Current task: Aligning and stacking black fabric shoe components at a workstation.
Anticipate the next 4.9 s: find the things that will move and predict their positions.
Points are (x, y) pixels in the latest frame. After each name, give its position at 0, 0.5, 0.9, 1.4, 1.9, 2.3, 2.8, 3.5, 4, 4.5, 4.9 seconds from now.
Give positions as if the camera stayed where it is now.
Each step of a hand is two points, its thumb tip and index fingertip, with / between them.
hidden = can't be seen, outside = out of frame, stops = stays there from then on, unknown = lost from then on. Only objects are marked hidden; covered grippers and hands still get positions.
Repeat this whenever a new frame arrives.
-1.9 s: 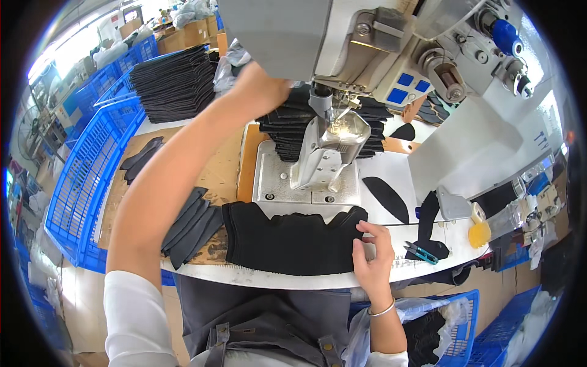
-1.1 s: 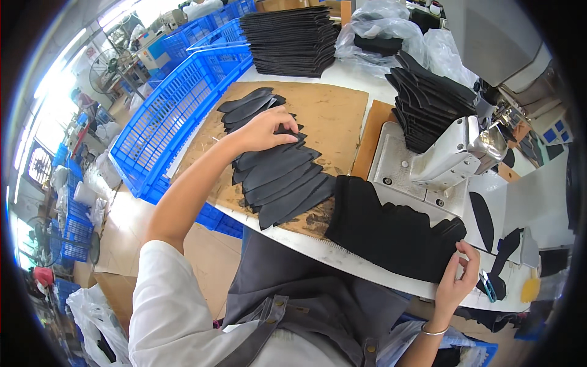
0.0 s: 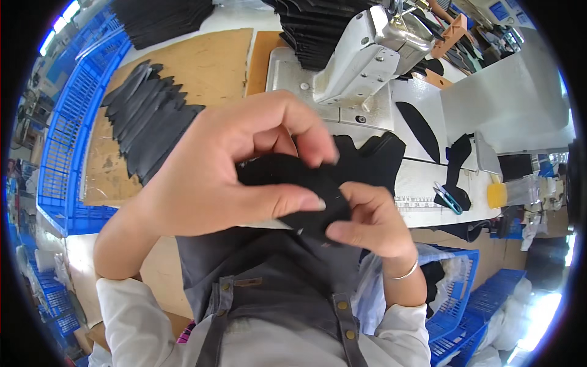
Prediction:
small black leaf-shaped piece: (298, 191) (341, 190) (344, 204) (342, 195) (342, 196) (342, 197) (335, 195) (330, 196) (347, 193) (360, 193) (361, 193)
left hand: (307, 209)/(315, 158) (323, 190)/(307, 174) (327, 201)/(308, 192) (322, 200)/(302, 178) (322, 200)/(304, 177) (321, 203)/(304, 180) (311, 198)/(291, 178) (297, 204)/(279, 187) (308, 234)/(333, 177) (329, 227)/(360, 170) (329, 226)/(360, 171)
right hand: (325, 233)/(322, 214) (351, 208)/(356, 194) (362, 216)/(368, 207) (352, 212)/(365, 198) (354, 214)/(367, 198) (352, 215)/(368, 198) (337, 216)/(361, 191) (339, 216)/(364, 193) (351, 203)/(373, 191) (372, 195)/(385, 201) (371, 197)/(386, 197)

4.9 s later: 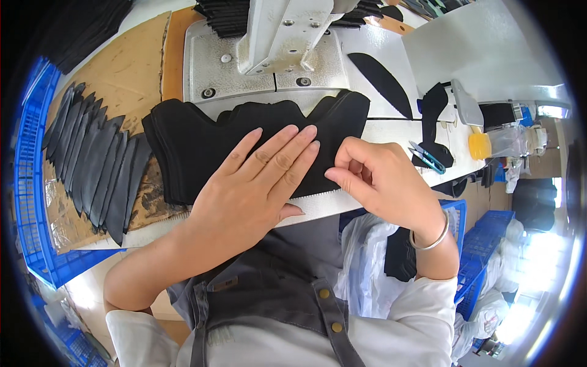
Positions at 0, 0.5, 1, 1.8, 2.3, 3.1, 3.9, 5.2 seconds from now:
small black leaf-shaped piece: (316, 174) (303, 170) hidden hidden hidden hidden hidden hidden
small black leaf-shaped piece: hidden hidden hidden hidden hidden (113, 138) (92, 144) (79, 259)
large black scalloped fabric panel: (261, 147) (263, 152) (146, 101) outside outside stops
left hand: (287, 218)/(309, 148) (292, 222)/(333, 166) (76, 191)/(69, 117) outside outside (127, 138)/(121, 121) (95, 151)/(90, 133) (63, 266)/(52, 243)
right hand: (330, 177)/(349, 173) (335, 179)/(364, 150) (355, 180)/(397, 130) (351, 161)/(353, 148) (366, 154)/(360, 145) (375, 146)/(370, 140) (377, 143)/(372, 135) (320, 235)/(319, 210)

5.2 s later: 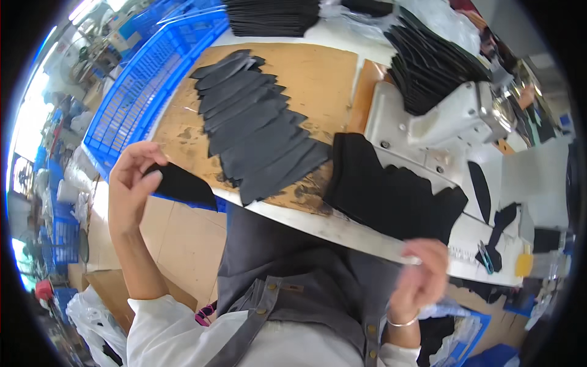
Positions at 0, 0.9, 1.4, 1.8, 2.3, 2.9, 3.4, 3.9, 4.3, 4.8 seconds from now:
small black leaf-shaped piece: (182, 185) (407, 224) (407, 225) (407, 226) (399, 221) (399, 220) (408, 232) (414, 231) (412, 227) hidden
large black scalloped fabric panel: (396, 197) (396, 197) (396, 197) (396, 197) (396, 197) (396, 197) (396, 197) (396, 197) (396, 200) outside
left hand: (159, 177)/(160, 153) (394, 213)/(382, 201) (393, 226)/(383, 201) (390, 225)/(381, 203) (375, 210)/(358, 196) (368, 204)/(375, 180) (372, 255)/(404, 215) (372, 252)/(408, 225) (382, 238)/(407, 206) outside
right hand: (417, 269)/(427, 251) (410, 240)/(418, 233) (406, 241)/(420, 235) (403, 240)/(420, 230) (400, 238)/(421, 227) (400, 235)/(424, 225) (424, 234)/(434, 243) (424, 240)/(440, 232) (431, 243)/(440, 222) (432, 234)/(445, 214)

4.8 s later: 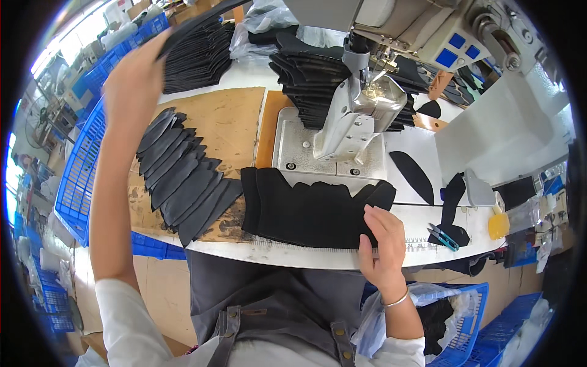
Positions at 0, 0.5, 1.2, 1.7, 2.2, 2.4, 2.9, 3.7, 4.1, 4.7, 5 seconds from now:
small black leaf-shaped piece: hidden hidden (188, 185) (134, 204) (128, 234) (139, 255) (322, 235) (338, 235) (338, 235) (329, 233) (324, 231)
large black scalloped fabric panel: (197, 23) (319, 46) (316, 59) (316, 59) (316, 59) (316, 59) hidden hidden hidden hidden hidden
left hand: (165, 56)/(179, 27) (328, 56)/(324, 36) (214, 176)/(210, 169) (100, 210)/(103, 199) (117, 233)/(106, 228) (149, 284)/(133, 270) (302, 236)/(298, 220) (319, 238)/(306, 216) (319, 238)/(307, 218) (302, 232)/(287, 222) (296, 236)/(281, 225)
right hand: (364, 236)/(368, 215) (364, 234)/(365, 218) (374, 231)/(369, 219) (368, 247)/(366, 235) (258, 272)/(244, 257) (231, 284)/(216, 249) (333, 250)/(340, 240) (342, 250)/(358, 241) (339, 249)/(356, 238) (336, 247)/(356, 231) (332, 247)/(352, 231)

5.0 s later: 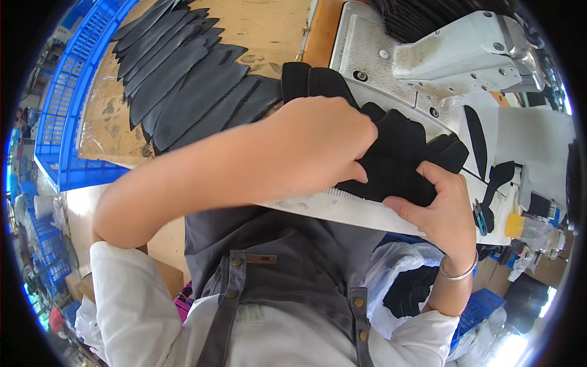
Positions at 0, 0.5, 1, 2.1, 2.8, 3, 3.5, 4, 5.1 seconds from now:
small black leaf-shaped piece: (390, 181) (400, 187) (404, 184) (426, 192) hidden hidden hidden hidden hidden
small black leaf-shaped piece: hidden hidden hidden hidden hidden hidden (209, 86) (182, 101) (389, 187)
large black scalloped fabric panel: (381, 147) (381, 147) (381, 147) (394, 148) outside outside outside outside hidden
left hand: (352, 179)/(334, 160) (355, 223)/(396, 172) (357, 231)/(404, 198) (384, 205)/(432, 166) unknown
right hand: (391, 201)/(418, 187) (414, 188)/(429, 190) (421, 192)/(436, 200) (427, 205)/(466, 182) (424, 197)/(457, 175) (421, 197)/(451, 177) (435, 197)/(447, 179) (438, 196)/(445, 181) (407, 205)/(412, 187)

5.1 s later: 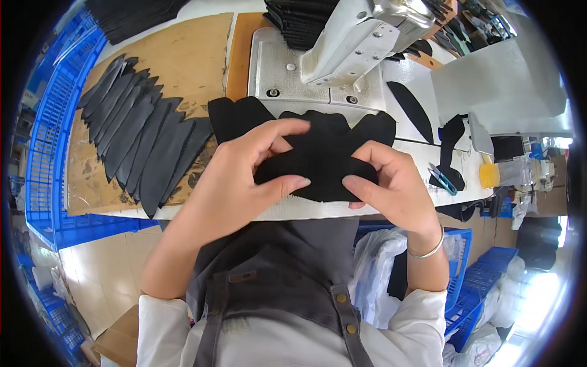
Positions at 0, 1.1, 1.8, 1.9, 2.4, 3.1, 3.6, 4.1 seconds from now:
left hand: (300, 182)/(301, 138) (296, 177)/(278, 153) (277, 173)/(254, 162) (275, 171)/(252, 162) (276, 172)/(254, 163) (305, 221)/(307, 163) (302, 221)/(322, 178) (299, 223)/(319, 180)
right hand: (344, 188)/(345, 171) (322, 190)/(336, 164) (313, 191)/(330, 155) (313, 189)/(332, 156) (315, 187)/(332, 156) (335, 168)/(348, 168) (348, 175)/(360, 177) (347, 177)/(358, 182)

